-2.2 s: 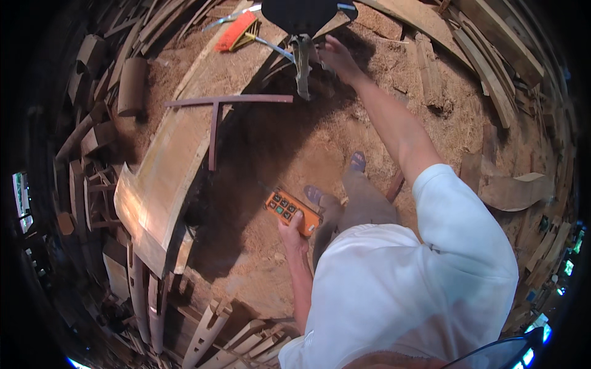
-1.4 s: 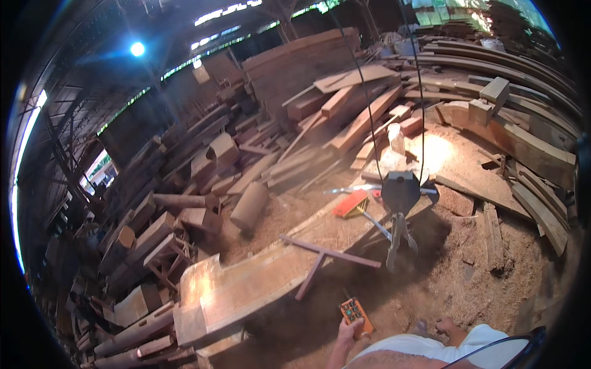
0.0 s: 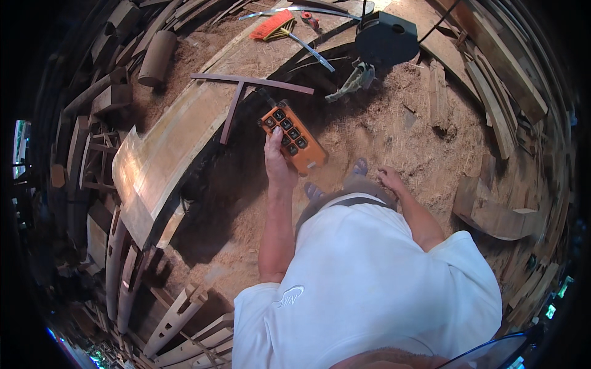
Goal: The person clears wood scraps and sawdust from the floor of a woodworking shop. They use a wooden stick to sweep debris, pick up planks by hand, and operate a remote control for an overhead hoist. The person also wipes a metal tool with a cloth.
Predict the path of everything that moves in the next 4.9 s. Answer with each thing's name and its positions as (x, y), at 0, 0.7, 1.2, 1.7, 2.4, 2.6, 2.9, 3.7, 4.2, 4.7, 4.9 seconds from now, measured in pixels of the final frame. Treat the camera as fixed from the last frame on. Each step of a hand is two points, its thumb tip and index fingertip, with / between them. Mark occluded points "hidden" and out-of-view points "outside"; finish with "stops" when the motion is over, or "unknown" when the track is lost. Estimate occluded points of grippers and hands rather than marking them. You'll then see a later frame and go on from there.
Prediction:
orange hoist remote control: (293, 138) (287, 154) (285, 161) (284, 163) (288, 164) (290, 164) (288, 175) (292, 180) (292, 177) (298, 186) (326, 180)
left hand: (278, 131)/(284, 123) (276, 149)/(275, 141) (292, 162)/(281, 151) (291, 166)/(280, 155) (291, 163)/(283, 152) (285, 155)/(283, 151) (281, 159)/(281, 157) (283, 163)/(284, 161) (288, 157)/(290, 157) (301, 165)/(300, 169) (332, 163)/(329, 165)
right hand: (378, 174)/(378, 170) (373, 177)/(372, 173) (370, 178)/(370, 173) (369, 179)/(370, 174) (367, 175)/(367, 169) (368, 174)/(368, 169) (368, 175)/(369, 170) (365, 175)/(365, 169) (365, 182)/(364, 177) (351, 192)/(349, 189) (370, 202)/(369, 200)

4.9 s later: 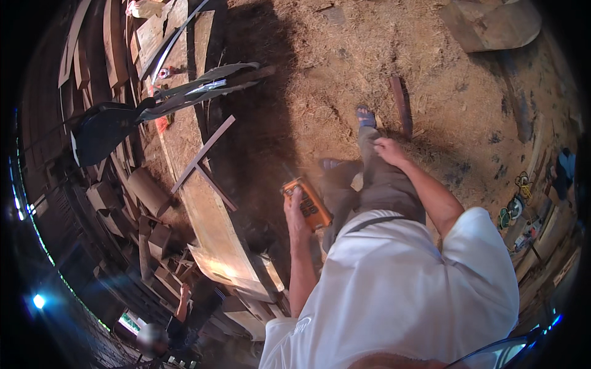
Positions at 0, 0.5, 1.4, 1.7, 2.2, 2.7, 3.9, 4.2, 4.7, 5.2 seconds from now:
orange hoist remote control: (307, 204) (319, 177) (306, 134) (300, 138) (296, 145) (295, 167) (292, 167) (291, 165) (293, 170) (289, 160)
curved reddish-brown wooden stick: (402, 107) (402, 107) (399, 93) (349, 88) (301, 115) (246, 116) (307, 123) (313, 126) stops
thin light-brown wooden plank: hidden hidden hidden hidden hidden hidden (257, 113) (257, 113) (275, 99) (297, 95)
left hand: (296, 189)/(300, 186) (314, 164)/(315, 164) (308, 127)/(304, 127) (300, 130)/(298, 130) (296, 139)/(290, 140) (294, 162)/(291, 164) (293, 163)/(288, 165) (290, 160)/(288, 161) (293, 164)/(289, 166) (290, 153)/(286, 155)
right hand: (375, 146)/(374, 144) (396, 158)/(397, 157) (404, 116)/(412, 113) (363, 108)/(365, 103) (327, 117)/(318, 111) (254, 119)/(246, 110) (325, 119)/(317, 111) (270, 121)/(263, 116) (302, 94)/(291, 90) (335, 99)/(331, 86)

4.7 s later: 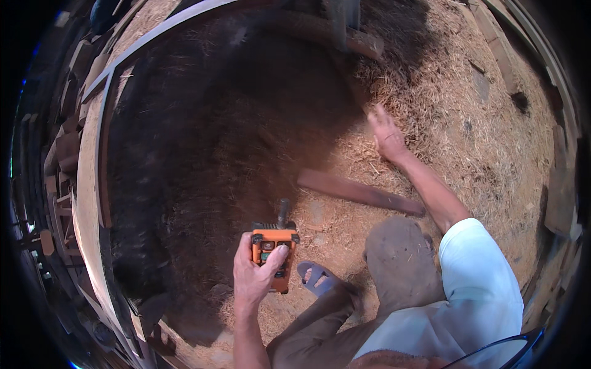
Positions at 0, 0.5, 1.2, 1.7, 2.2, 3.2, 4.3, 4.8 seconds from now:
orange hoist remote control: (273, 257) (287, 234) (315, 211) (304, 221) (285, 276) (292, 256) (312, 279) (295, 317)
thin light-brown wooden plank: (356, 92) (394, 123) (411, 139) (394, 156) (319, 121) (348, 137) (367, 100) (264, 72)
left hand: (284, 247)/(269, 241) (302, 221)/(286, 214) (333, 198)/(314, 191) (319, 209)/(299, 208) (298, 279)/(276, 272) (305, 254)/(283, 247) (325, 277)/(301, 264) (304, 327)/(279, 292)
right hand: (378, 133)/(371, 113) (423, 182)/(426, 159) (421, 178)/(432, 163) (420, 207)/(427, 177) (313, 112)/(320, 95) (379, 162)/(368, 135) (397, 158)/(395, 156) (277, 90)/(279, 81)

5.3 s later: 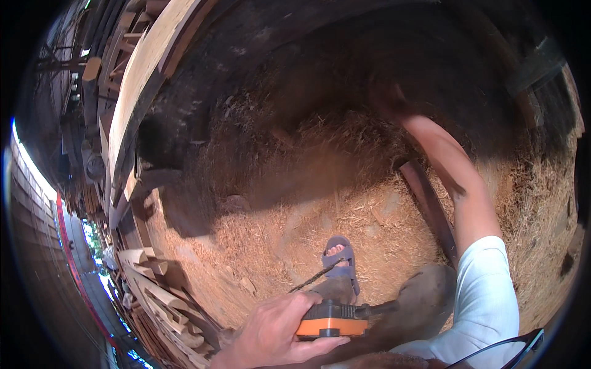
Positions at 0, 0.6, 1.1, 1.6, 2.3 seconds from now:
orange hoist remote control: (328, 323) (309, 323) (314, 322) (396, 332) (435, 301)
thin light-brown wooden plank: hidden hidden (310, 147) (355, 188) (372, 221)
left hand: (343, 340)/(322, 300) (322, 337)/(304, 310) (326, 338)/(307, 310) (397, 348)/(387, 324) (433, 319)/(428, 290)
right hand: (370, 94)/(370, 79) (404, 111)/(401, 100) (353, 150)/(340, 137) (402, 189)/(401, 170) (412, 247)/(419, 228)

